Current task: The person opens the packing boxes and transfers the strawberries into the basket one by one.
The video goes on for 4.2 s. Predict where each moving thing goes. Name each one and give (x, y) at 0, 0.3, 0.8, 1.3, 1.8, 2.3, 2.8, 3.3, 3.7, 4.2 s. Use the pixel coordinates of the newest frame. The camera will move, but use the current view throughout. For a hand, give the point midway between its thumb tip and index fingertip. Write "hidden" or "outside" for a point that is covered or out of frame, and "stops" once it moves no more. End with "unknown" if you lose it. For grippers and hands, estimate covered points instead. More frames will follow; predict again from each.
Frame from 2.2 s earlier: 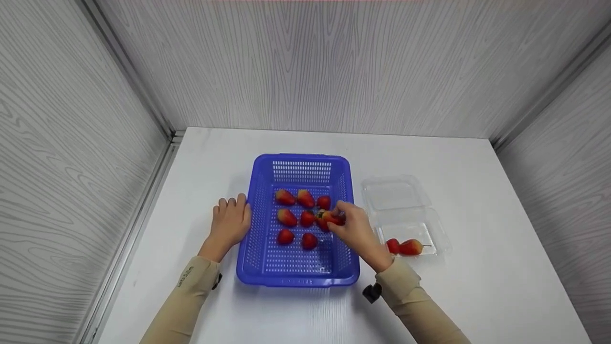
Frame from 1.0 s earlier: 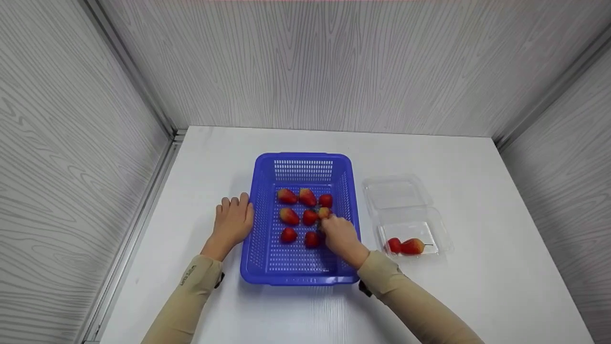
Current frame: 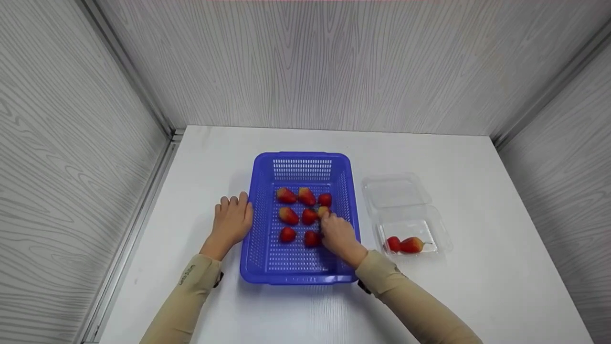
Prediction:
right hand: (323, 222) (320, 220) (320, 223) (342, 211) (391, 214) (387, 237) stops

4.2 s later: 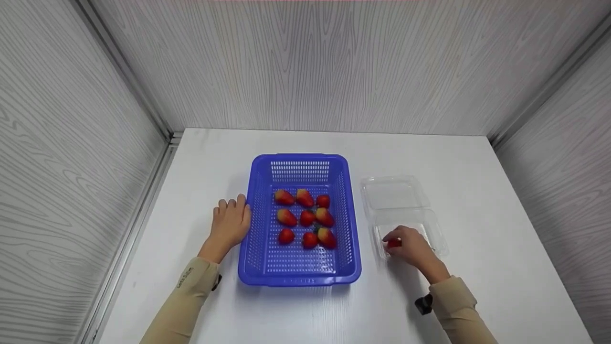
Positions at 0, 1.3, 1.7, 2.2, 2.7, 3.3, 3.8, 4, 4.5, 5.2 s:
small red strawberry: (394, 243) (396, 239) (385, 228) (341, 226) (307, 240) (294, 249) (288, 258) (288, 260) (289, 262) (289, 265)
right hand: (383, 239) (386, 231) (373, 219) (328, 216) (297, 228) (287, 244) (280, 256) stops

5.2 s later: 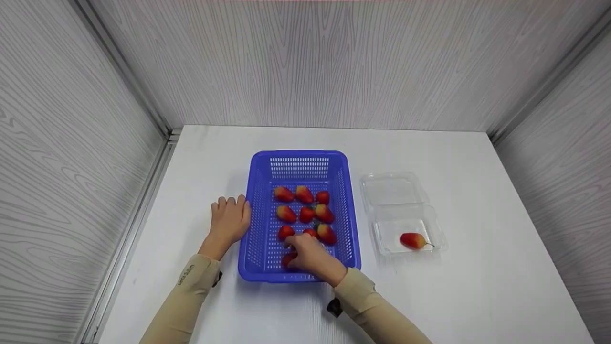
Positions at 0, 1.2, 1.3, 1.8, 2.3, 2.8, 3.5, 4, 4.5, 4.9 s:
red and yellow strawberry with stem: (412, 241) (412, 241) (412, 241) (407, 239) (407, 232) (407, 227) (408, 226) (406, 223) (398, 203) (378, 197)
right hand: (281, 250) (394, 211) (404, 216) (410, 229) (407, 224) (405, 220) (405, 223) (402, 218) (392, 199) (371, 193)

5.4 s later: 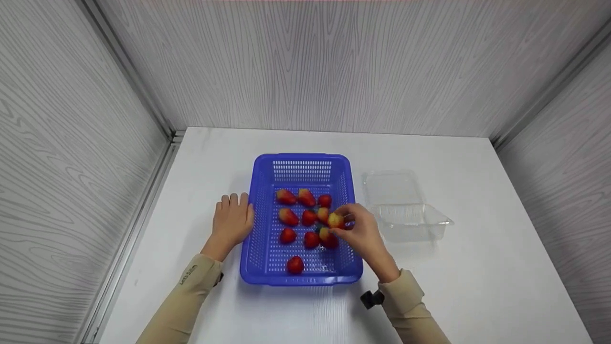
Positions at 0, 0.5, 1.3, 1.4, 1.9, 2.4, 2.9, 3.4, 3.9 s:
red and yellow strawberry with stem: (337, 222) (317, 244) (314, 262) (314, 263) (318, 264) stops
right hand: (330, 218) (312, 241) (310, 254) (309, 254) (317, 238) (342, 230) (344, 230) (363, 226) unknown

